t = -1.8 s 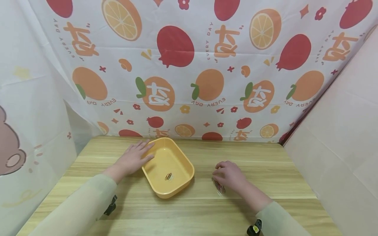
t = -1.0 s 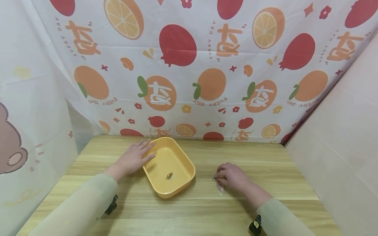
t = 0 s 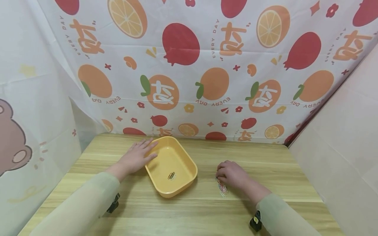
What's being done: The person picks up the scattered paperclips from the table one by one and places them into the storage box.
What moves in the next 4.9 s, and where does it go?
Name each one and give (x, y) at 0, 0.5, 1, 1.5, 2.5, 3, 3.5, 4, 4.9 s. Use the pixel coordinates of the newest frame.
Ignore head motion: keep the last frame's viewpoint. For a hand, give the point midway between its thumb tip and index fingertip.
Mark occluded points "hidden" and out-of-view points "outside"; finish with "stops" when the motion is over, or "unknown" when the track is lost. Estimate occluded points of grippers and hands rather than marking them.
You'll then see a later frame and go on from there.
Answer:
blue paperclip: hidden hidden hidden hidden (218, 177) (218, 178) (220, 177) (218, 172) (196, 164)
right hand: (208, 179) (209, 180) (212, 178) (214, 179) (212, 180) (211, 180) (211, 178) (209, 174) (186, 163)

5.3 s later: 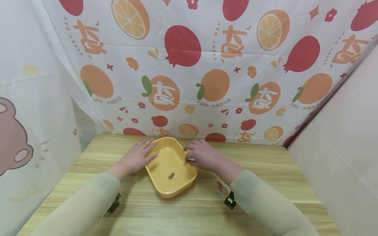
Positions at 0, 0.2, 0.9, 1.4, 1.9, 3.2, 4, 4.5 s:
blue paperclip: (185, 164) (180, 169) (173, 175) stops
right hand: (176, 164) (171, 169) (164, 175) (162, 174) (165, 169) (206, 177) (215, 189) (215, 190)

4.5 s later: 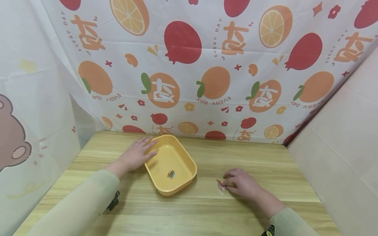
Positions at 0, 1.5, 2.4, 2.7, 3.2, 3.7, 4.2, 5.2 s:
white paperclip: hidden (224, 186) (224, 186) (224, 184) (223, 184) (216, 179) (204, 170) (180, 167)
right hand: (215, 188) (215, 188) (217, 186) (218, 185) (215, 184) (208, 179) (196, 170) (172, 167)

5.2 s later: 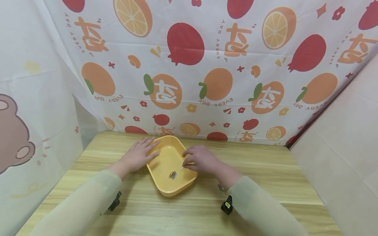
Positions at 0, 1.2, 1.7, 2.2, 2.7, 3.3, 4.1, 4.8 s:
white paperclip: (182, 168) (173, 174) stops
right hand: (174, 168) (163, 175) (168, 166) (187, 166) (203, 176) (214, 183) (217, 190) (217, 191)

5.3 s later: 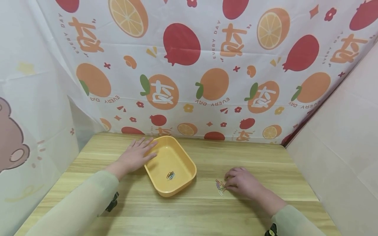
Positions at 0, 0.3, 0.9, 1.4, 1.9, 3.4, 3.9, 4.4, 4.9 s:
pink paperclip: (225, 187) (224, 187) (219, 178) (209, 170) (199, 165) (169, 175) stops
right hand: (216, 189) (215, 188) (211, 179) (201, 171) (190, 166) (160, 175) (161, 173) (165, 168) (180, 166)

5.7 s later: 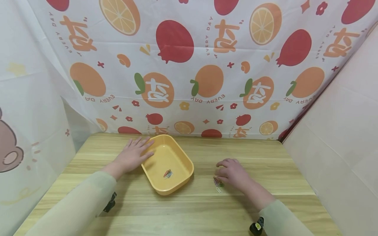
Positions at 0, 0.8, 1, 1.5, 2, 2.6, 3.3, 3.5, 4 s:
right hand: (206, 177) (213, 186) (212, 186) (212, 185) (210, 184) (210, 185) (210, 184) (210, 185) (213, 187)

